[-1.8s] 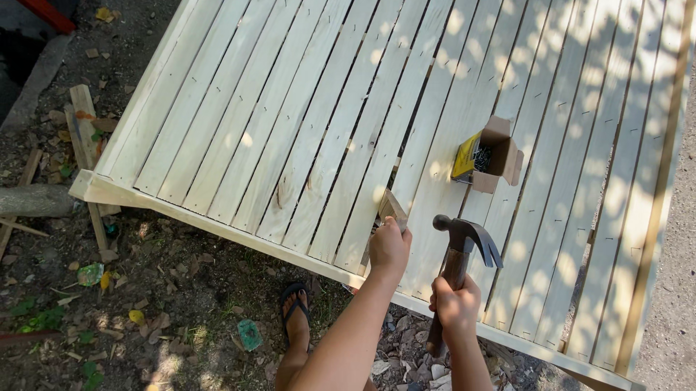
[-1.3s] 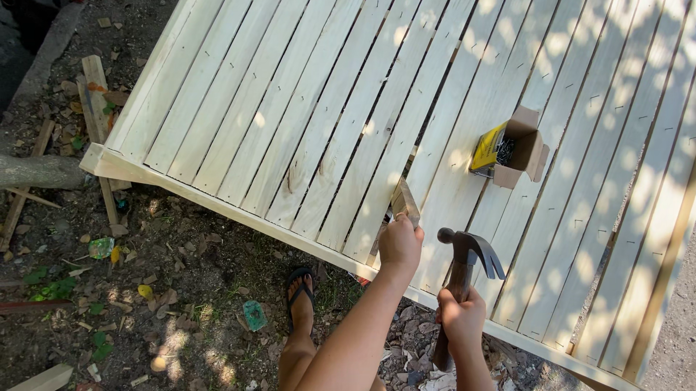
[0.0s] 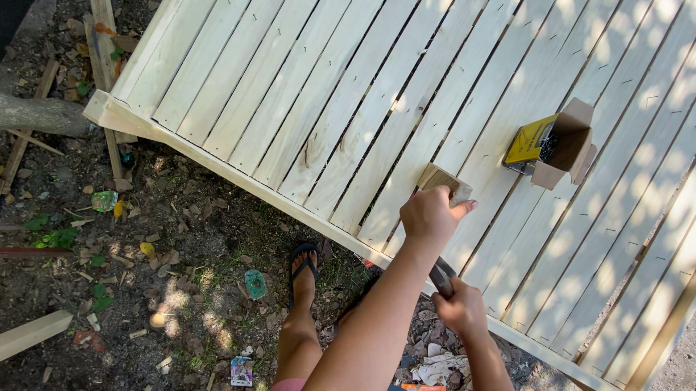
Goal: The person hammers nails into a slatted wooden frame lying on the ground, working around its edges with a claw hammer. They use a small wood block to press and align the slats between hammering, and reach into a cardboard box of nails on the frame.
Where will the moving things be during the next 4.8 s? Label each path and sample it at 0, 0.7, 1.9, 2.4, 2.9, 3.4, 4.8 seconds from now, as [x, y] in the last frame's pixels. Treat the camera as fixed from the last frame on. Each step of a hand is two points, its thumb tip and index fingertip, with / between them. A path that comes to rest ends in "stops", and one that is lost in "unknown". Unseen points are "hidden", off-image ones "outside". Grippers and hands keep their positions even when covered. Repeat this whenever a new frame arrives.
claw hammer with wooden handle: [440, 277] [406, 246] [464, 222] [440, 275] [438, 267] [420, 250] [407, 243]
small wedge-shaped wood block: [444, 186] [438, 180] [438, 186] [437, 183] [433, 176] [441, 174] [430, 171]
left hand: [476, 202]/[447, 206] [469, 202]/[449, 172] [461, 207]/[437, 181] [462, 202]/[436, 177] [457, 183]/[435, 180] [471, 181]/[443, 175] [454, 179]/[432, 178]
right hand: [437, 294]/[444, 287] [413, 254]/[420, 251] [433, 200]/[430, 204] [426, 276]/[434, 285] [428, 277]/[437, 275] [420, 285]/[427, 276] [412, 276]/[416, 264]

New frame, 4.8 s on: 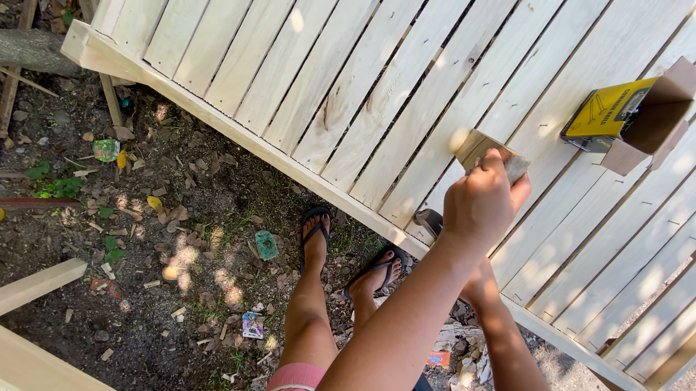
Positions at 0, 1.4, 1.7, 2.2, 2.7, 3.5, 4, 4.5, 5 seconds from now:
claw hammer with wooden handle: [437, 228] [448, 224] [439, 222] [419, 222] [428, 227] [457, 296] [468, 312] [459, 307] [474, 296]
small wedge-shaped wood block: [490, 159] [495, 152] [494, 161] [497, 170] [488, 172] [403, 225] [438, 220] [451, 205] [460, 205]
left hand: [523, 172]/[493, 168] [542, 175]/[500, 154] [533, 181]/[495, 166] [530, 199]/[495, 172] [516, 208]/[484, 175] [386, 248]/[376, 230] [428, 253]/[412, 226] [435, 240]/[432, 212] [463, 238]/[444, 208]
right hand: [440, 266]/[445, 253] [444, 250]/[445, 239] [436, 246]/[442, 235] [436, 241]/[443, 232] [436, 239]/[446, 233] [442, 298]/[442, 306] [450, 318]/[458, 306] [450, 324]/[465, 315] [462, 310]/[467, 305]

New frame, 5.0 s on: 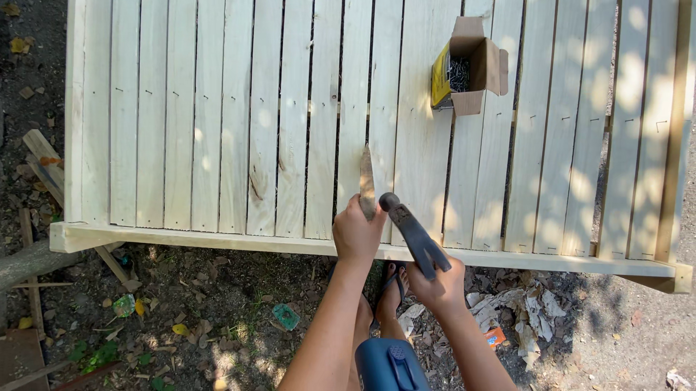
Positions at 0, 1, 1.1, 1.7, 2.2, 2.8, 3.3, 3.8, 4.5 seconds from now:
claw hammer with wooden handle: [420, 245] [424, 225] [427, 223] [442, 219] [423, 220] [409, 204] [411, 219] [472, 239] [465, 240]
small wedge-shaped wood block: [368, 185] [366, 166] [365, 165] [357, 160] [357, 160] [355, 159] [348, 161] [356, 187] [378, 205]
left hand: [382, 206]/[359, 193] [371, 178]/[357, 153] [372, 175]/[358, 150] [364, 166]/[352, 144] [366, 165]/[354, 143] [360, 163]/[352, 139] [358, 164]/[340, 145] [354, 203]/[336, 189] [374, 214]/[360, 200]
right hand: [417, 261]/[420, 256] [429, 231]/[427, 223] [428, 229]/[428, 220] [436, 222]/[431, 211] [420, 219]/[416, 211] [411, 212]/[409, 204] [417, 222]/[417, 217] [459, 250]/[464, 255] [454, 250]/[458, 254]

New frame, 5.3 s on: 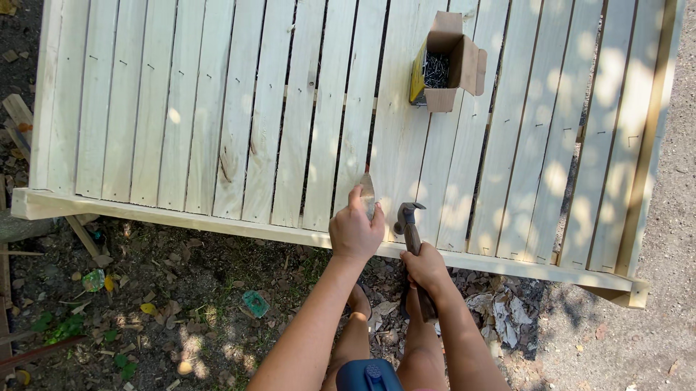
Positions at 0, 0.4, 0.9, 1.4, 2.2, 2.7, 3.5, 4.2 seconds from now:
claw hammer with wooden handle: [414, 248] [421, 239] [430, 231] [463, 237] [575, 261] [565, 244] [520, 194] [478, 122]
small wedge-shaped wood block: [368, 195] [363, 170] [356, 178] [418, 195] [478, 161] [506, 157] [352, 132] [340, 104]
yellow cardboard box of nails: [446, 65] [446, 65] [446, 65] [446, 65] [446, 65] [446, 65] [446, 65] [444, 45]
left hand: [378, 204]/[358, 183] [367, 159]/[362, 163] [355, 176]/[339, 162] [418, 219]/[395, 192] [532, 172]/[522, 150] [476, 170]/[476, 147] [336, 175]/[327, 180] [417, 61]/[420, 83]
right hand: [402, 250]/[412, 259] [415, 240]/[421, 254] [421, 226]/[425, 240] [449, 242]/[451, 244] [557, 266]/[561, 268] [550, 253]/[553, 255] [504, 203]/[507, 202] [457, 128]/[464, 126]

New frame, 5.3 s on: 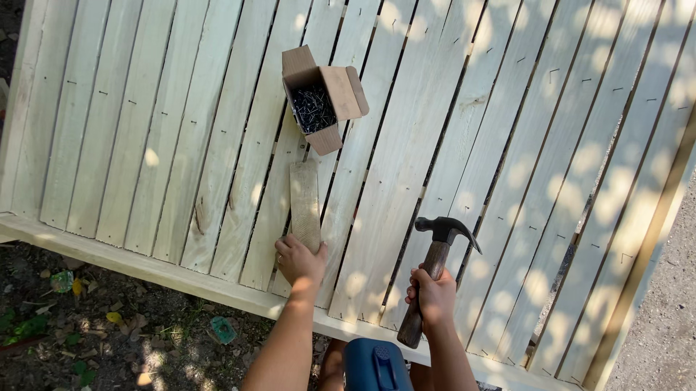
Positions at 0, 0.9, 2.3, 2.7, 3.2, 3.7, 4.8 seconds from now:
claw hammer with wooden handle: [432, 269] [484, 286] [510, 316] [523, 320] [549, 300] [551, 294] [490, 303]
small wedge-shaped wood block: [304, 212] [422, 304] [422, 249] [437, 238] [449, 245] [430, 270] [409, 264]
left hand: [325, 245]/[289, 238] [434, 305]/[403, 302] [420, 206]/[435, 217] [417, 218]/[430, 219] [439, 223]/[451, 234] [400, 249]/[410, 255] [385, 243]/[402, 240]
right hand: [415, 272]/[419, 271] [468, 295]/[471, 290] [499, 326]/[503, 315] [511, 336]/[510, 321] [540, 331]/[528, 292] [541, 320]/[528, 299] [489, 330]/[482, 303]

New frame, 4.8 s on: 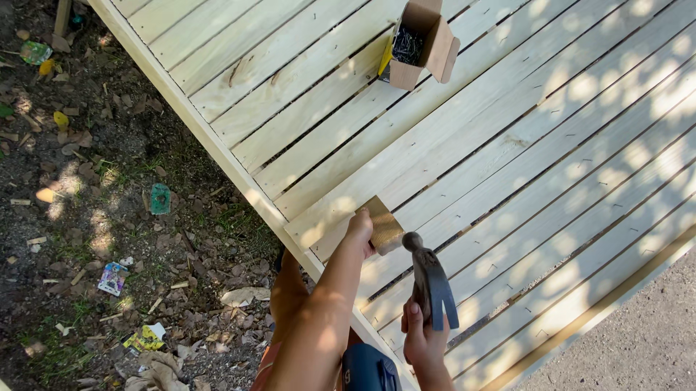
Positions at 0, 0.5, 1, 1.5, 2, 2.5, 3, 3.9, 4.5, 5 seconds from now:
claw hammer with wooden handle: [426, 287] [408, 194] [403, 200] [383, 163] [380, 149] [352, 141] [388, 146] [372, 173] [380, 215] [357, 226]
small wedge-shaped wood block: [381, 225] [379, 224] [378, 223] [374, 217] [382, 211] [384, 206] [380, 207] [371, 213] [356, 228] [290, 206]
left hand: [366, 205]/[379, 214] [368, 208]/[383, 209] [364, 206]/[377, 210] [363, 209]/[376, 211] [367, 203]/[381, 203] [368, 195]/[381, 195] [363, 197]/[378, 200] [358, 202]/[372, 204] [343, 228]/[359, 222] [295, 214]/[298, 196]
right hand: [414, 304]/[419, 285] [401, 193]/[405, 211] [399, 202]/[403, 213] [377, 164]/[384, 176] [370, 140]/[381, 159] [334, 135]/[358, 154] [377, 141]/[393, 160] [361, 163]/[376, 179] [357, 216]/[369, 217] [343, 221]/[348, 227]

